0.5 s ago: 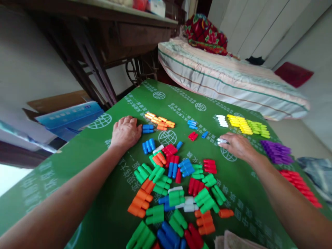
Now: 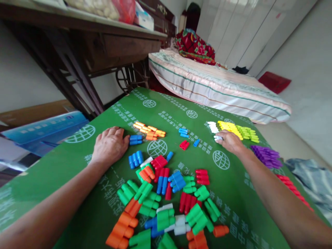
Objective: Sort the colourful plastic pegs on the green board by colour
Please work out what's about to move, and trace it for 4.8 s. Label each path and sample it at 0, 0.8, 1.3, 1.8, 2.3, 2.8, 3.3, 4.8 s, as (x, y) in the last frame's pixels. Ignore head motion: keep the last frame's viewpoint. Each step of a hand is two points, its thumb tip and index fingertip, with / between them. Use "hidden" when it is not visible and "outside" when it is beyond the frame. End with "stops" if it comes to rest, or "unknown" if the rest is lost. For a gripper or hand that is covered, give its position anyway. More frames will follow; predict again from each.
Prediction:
single white peg: (147, 162) (147, 162) (147, 162) (147, 162) (151, 157) (216, 124) (214, 124) hidden
right hand: (217, 141)/(215, 138) (218, 138)/(216, 136) (219, 139)/(218, 136) (159, 160)/(157, 163) (157, 155)/(158, 157) (217, 125)/(216, 126) (216, 126)/(214, 126) (177, 211)/(179, 216)

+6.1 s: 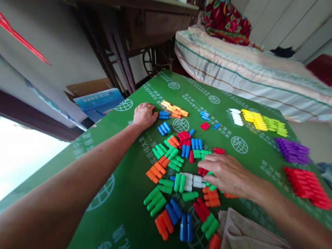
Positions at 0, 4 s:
left hand: (158, 112)/(156, 110) (174, 183)/(184, 174)
right hand: (204, 177)/(203, 174) (205, 169)/(205, 173)

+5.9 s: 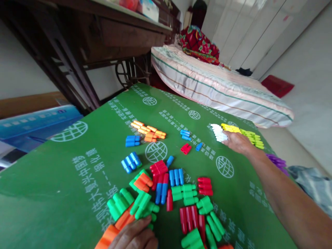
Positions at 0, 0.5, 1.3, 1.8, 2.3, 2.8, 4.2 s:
right hand: (223, 142)/(222, 134) (224, 141)/(222, 133) (212, 203)/(203, 188) (212, 247)/(207, 217) outside/(196, 233) (195, 220)/(186, 217) (208, 207)/(200, 204)

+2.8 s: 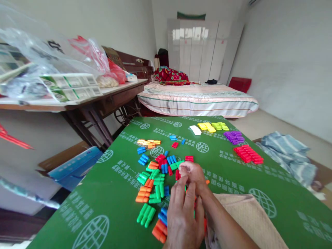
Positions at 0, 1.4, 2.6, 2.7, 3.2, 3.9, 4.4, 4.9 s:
left hand: (194, 199)/(196, 184) (216, 207)/(211, 190) (228, 216)/(224, 206) (219, 204)/(216, 191) (219, 199)/(216, 186) (225, 207)/(222, 198) (226, 210)/(223, 201) (225, 207)/(222, 202)
right hand: (179, 168)/(176, 171) (185, 162)/(184, 166) (192, 159)/(191, 163) (191, 158)/(190, 162) stops

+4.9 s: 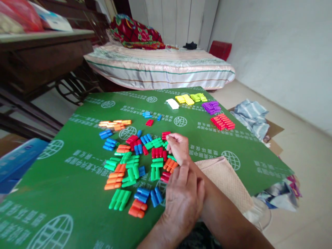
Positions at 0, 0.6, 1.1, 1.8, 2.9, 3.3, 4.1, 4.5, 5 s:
green peg block: hidden hidden hidden hidden (138, 167) (138, 167) (136, 168) (160, 147) (190, 126)
left hand: (197, 178)/(195, 174) (197, 182)/(196, 182) (202, 191)/(198, 190) (134, 174)/(128, 161) (117, 189)/(117, 177) (93, 183)/(91, 177) (92, 153)/(88, 152) (91, 150)/(88, 151) (89, 147)/(87, 149)
right hand: (165, 135)/(164, 139) (164, 136)/(163, 140) (166, 139)/(166, 142) (168, 140)/(169, 141) (157, 149)/(157, 150) (145, 164)/(144, 162) (136, 171)/(140, 168) (158, 150)/(158, 144) (190, 127)/(190, 125)

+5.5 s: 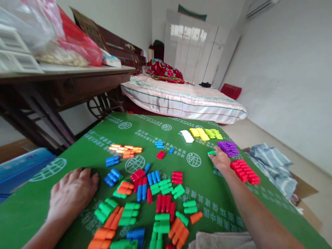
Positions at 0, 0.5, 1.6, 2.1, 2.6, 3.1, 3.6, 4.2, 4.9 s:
green peg block: (212, 154) (212, 149) (211, 149) (213, 166) (240, 209) (237, 215) (234, 224) hidden hidden
orange peg block: (129, 154) (129, 154) (129, 154) (129, 154) (129, 154) (129, 154) (129, 154) (131, 159) (142, 166)
left hand: (97, 172)/(92, 172) (97, 174)/(91, 173) (98, 172)/(92, 172) (99, 172)/(94, 172) (99, 178)/(95, 176) (99, 170)/(94, 168) (101, 170)/(96, 169) (102, 170)/(96, 170) (104, 168)/(98, 168)
right hand: (211, 154)/(214, 147) (211, 150)/(216, 142) (210, 150)/(214, 143) (212, 168)/(213, 159) (236, 210)/(235, 202) unknown

